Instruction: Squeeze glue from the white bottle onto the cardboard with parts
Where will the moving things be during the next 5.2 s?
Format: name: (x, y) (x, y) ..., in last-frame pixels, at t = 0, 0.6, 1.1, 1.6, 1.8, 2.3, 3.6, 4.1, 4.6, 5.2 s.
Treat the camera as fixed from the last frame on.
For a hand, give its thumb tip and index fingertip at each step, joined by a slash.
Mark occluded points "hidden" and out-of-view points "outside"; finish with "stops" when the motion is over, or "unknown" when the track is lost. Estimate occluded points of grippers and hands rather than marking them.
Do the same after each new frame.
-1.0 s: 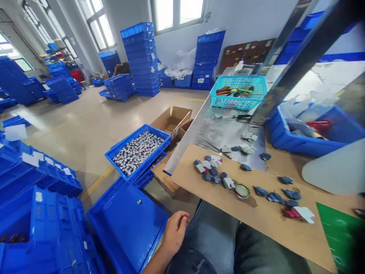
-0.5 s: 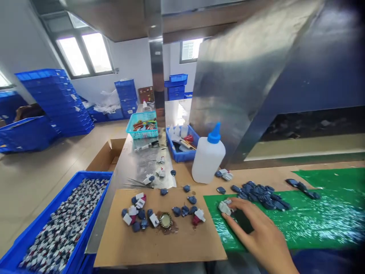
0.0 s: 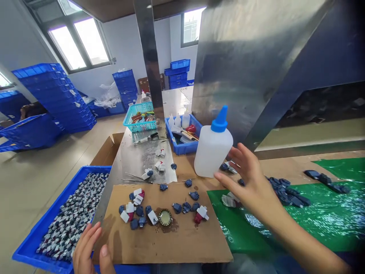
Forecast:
white glue bottle with blue nozzle: (213, 148) (222, 152) (234, 178) (226, 182) (218, 164) (204, 152) (229, 173) (224, 172) (207, 180) (208, 178)
small blue nozzle cap: (224, 113) (208, 128) (182, 192) (179, 188) (177, 153) (189, 117) hidden (33, 267) (116, 183) (152, 175)
left hand: (129, 244)/(124, 224) (95, 261)/(101, 247) (95, 264)/(102, 249) (125, 225)/(129, 210) (172, 159)/(177, 135) (204, 114)/(189, 103) unknown
right hand: (217, 173)/(234, 145) (195, 161)/(211, 135) (213, 186)/(204, 164) (220, 190)/(201, 162) (217, 178)/(199, 139) (208, 173)/(201, 135) (219, 188)/(188, 174) (213, 184)/(181, 175) (208, 189)/(180, 164) (208, 192)/(186, 160)

